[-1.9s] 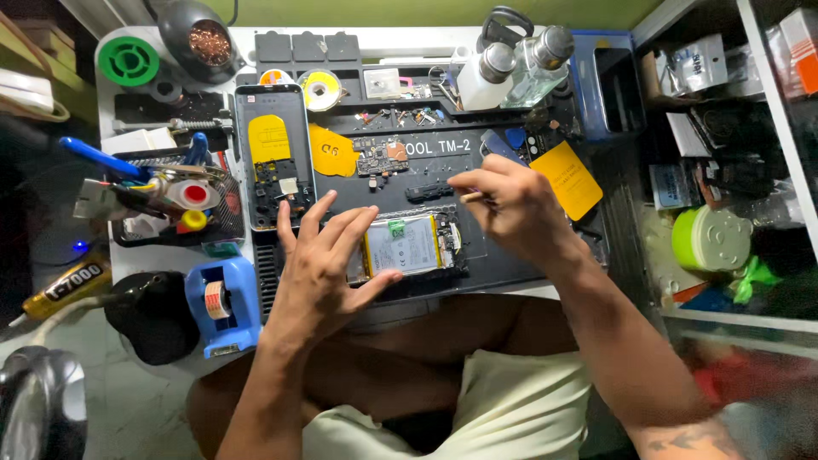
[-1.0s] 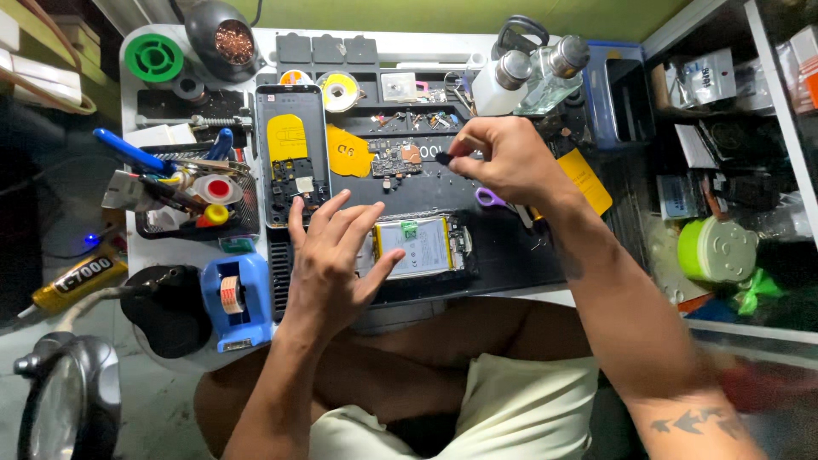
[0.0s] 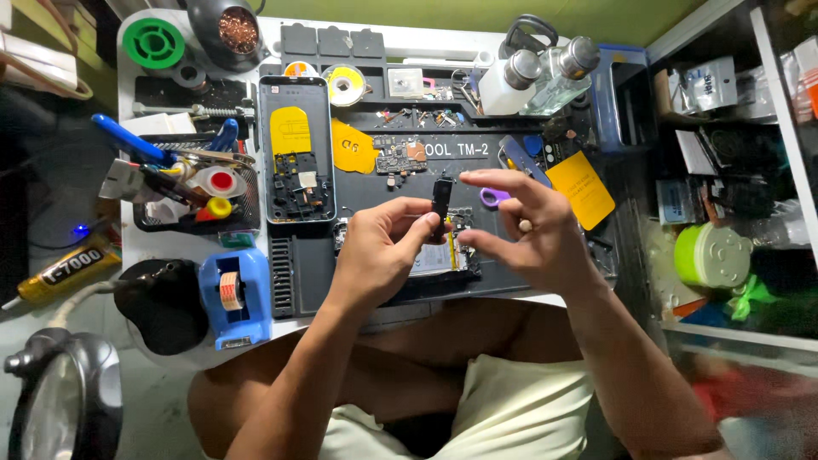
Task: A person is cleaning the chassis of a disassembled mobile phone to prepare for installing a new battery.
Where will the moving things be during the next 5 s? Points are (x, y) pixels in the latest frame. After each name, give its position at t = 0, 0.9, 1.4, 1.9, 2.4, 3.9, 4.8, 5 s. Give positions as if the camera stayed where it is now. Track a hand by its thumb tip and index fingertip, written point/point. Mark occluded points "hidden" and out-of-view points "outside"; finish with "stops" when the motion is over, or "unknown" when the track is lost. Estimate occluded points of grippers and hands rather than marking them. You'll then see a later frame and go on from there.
black plastic phone speaker module: (441, 204) (445, 215) (459, 225) (460, 224) (458, 218) (456, 232) (473, 236) (465, 245)
thin wooden-handled tool: (524, 226) (500, 240) (525, 276) (524, 303) (544, 235) (518, 261) (511, 249) (495, 256)
left hand: (435, 219)/(446, 206) (432, 217)/(452, 217) (440, 216)/(453, 214) (443, 221)/(430, 179) (426, 207)/(420, 179) (448, 229)/(451, 214) (438, 261)/(434, 209) (432, 277)/(432, 222)
right hand: (459, 236)/(466, 181) (449, 243)/(457, 179) (473, 233)/(473, 229) (479, 240)/(487, 248) (476, 236)/(486, 220) (460, 252)/(462, 226) (474, 263)/(473, 227) (463, 273)/(456, 239)

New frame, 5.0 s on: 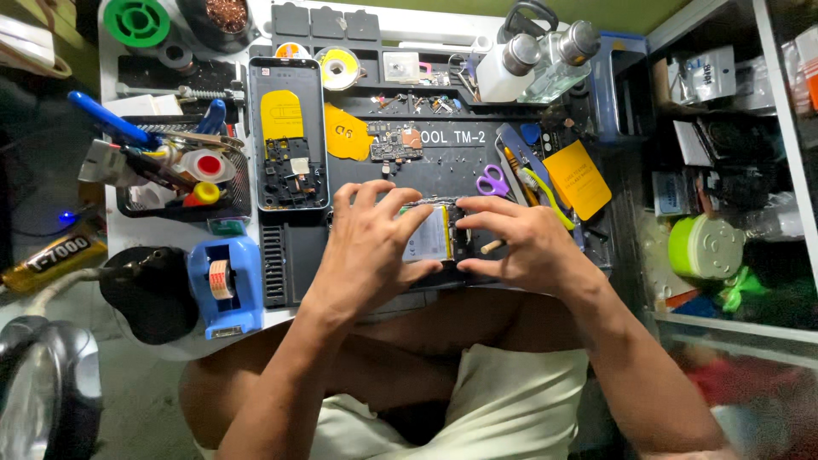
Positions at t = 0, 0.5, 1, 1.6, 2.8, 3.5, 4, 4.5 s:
thin wooden-handled tool: (492, 245) (486, 242) (488, 244) (494, 251) (497, 281) (487, 284) (505, 270) (477, 190)
left hand: (429, 266)/(429, 210) (426, 265)/(425, 210) (427, 263)/(426, 208) (427, 264)/(426, 212) (452, 265)/(460, 223) (454, 257)/(453, 218) (437, 264)/(451, 217) (442, 255)/(452, 220)
right hand: (460, 263)/(453, 228) (461, 260)/(449, 227) (464, 258)/(449, 228) (462, 258)/(454, 235) (469, 260)/(461, 245) (469, 251)/(452, 242) (464, 259)/(457, 244) (455, 194)/(451, 206)

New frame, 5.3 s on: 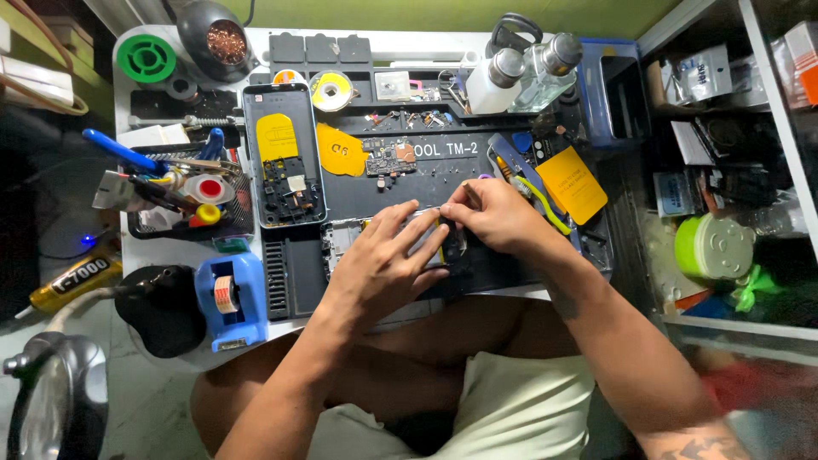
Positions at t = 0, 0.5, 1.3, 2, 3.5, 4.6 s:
thin wooden-handled tool: (470, 194) (469, 226) (468, 289) (480, 283) (481, 286) (471, 259)
left hand: (441, 269)/(448, 228) (440, 268)/(448, 226) (434, 266)/(442, 226) (452, 259)/(440, 220) (452, 255)/(443, 214) (455, 248)/(444, 220)
right hand: (447, 211)/(447, 217) (481, 218)/(474, 211) (444, 281)/(443, 251) (453, 282)/(454, 248) (457, 268)/(455, 240) (460, 234)/(449, 213)

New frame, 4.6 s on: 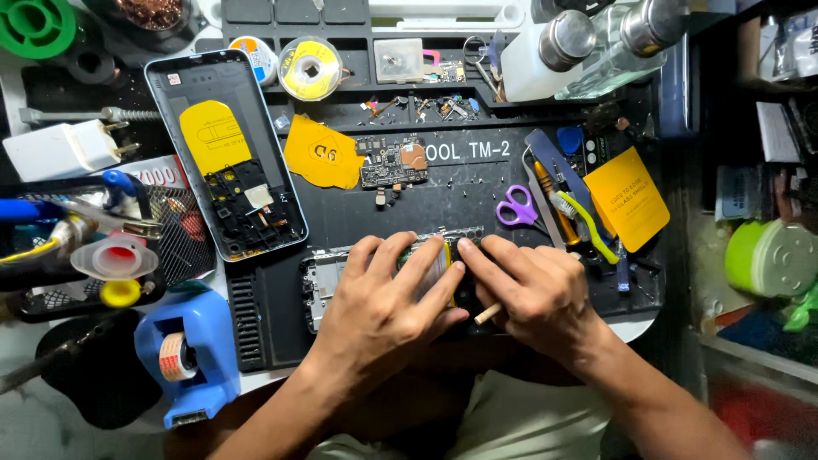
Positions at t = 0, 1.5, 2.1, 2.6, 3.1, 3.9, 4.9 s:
thin wooden-handled tool: (488, 313) (495, 312) (479, 316) (504, 297) (496, 285) (510, 299) (503, 298)
left hand: (469, 302)/(456, 262) (465, 311)/(453, 285) (464, 308)/(453, 279) (439, 320)/(446, 256) (439, 319)/(438, 266) (434, 317)/(428, 270) (437, 321)/(427, 273)
right hand: (475, 278)/(462, 245) (482, 273)/(467, 255) (487, 286)/(460, 256) (462, 313)/(470, 237) stops

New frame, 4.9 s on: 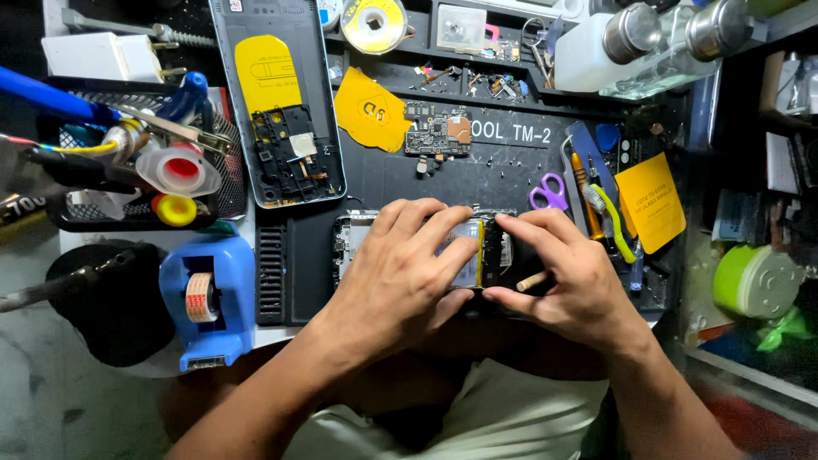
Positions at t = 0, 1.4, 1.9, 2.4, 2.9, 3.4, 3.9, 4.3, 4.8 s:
black plastic phone speaker module: (498, 252) (516, 248) (521, 270) (504, 267) (509, 275) (502, 254) stops
thin wooden-handled tool: (533, 280) (593, 248) (649, 253) (577, 323) (546, 323) (533, 274) (536, 267) (530, 270) (537, 271)
left hand: (465, 296)/(466, 244) (468, 303)/(476, 243) (496, 286)/(501, 261) (487, 257)/(505, 250) (492, 264)/(509, 257) (467, 258)/(466, 229) (462, 262)/(461, 234) (463, 264)/(463, 235) (463, 271)/(467, 238)
right hand: (487, 293)/(499, 218) (526, 238)/(524, 206) (548, 262)/(568, 267) (502, 318)/(525, 237) (495, 314)/(507, 240) (498, 292)/(502, 219) (496, 290)/(499, 217) stops

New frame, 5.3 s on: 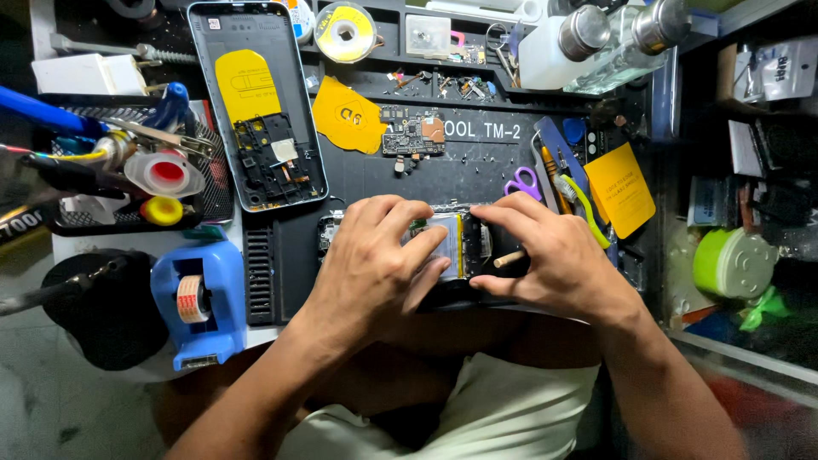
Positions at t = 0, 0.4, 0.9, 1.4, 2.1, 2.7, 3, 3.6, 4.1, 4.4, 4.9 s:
black plastic phone speaker module: (478, 244) (476, 243) (488, 245) (472, 242) (486, 207) (492, 218) (489, 236) (478, 244) stops
thin wooden-handled tool: (509, 258) (504, 253) (532, 288) (554, 292) (573, 256) (548, 262) (538, 249) (514, 244) (511, 245) (512, 244) (509, 262)
left hand: (440, 260)/(440, 234) (443, 257)/(440, 234) (484, 268)/(474, 231) (462, 245)/(467, 215) (468, 239)/(464, 233) (476, 255)/(476, 244) (454, 274)/(437, 206) (436, 290)/(433, 208) stops
right hand: (477, 283)/(469, 211) (473, 279)/(467, 214) (475, 286)/(500, 212) (485, 267)/(497, 257) (487, 248)/(515, 174) (482, 252)/(512, 179) (484, 278)/(492, 202) (470, 286)/(468, 212) (471, 284)/(468, 218) (471, 286)/(465, 215) (461, 277)/(465, 216)

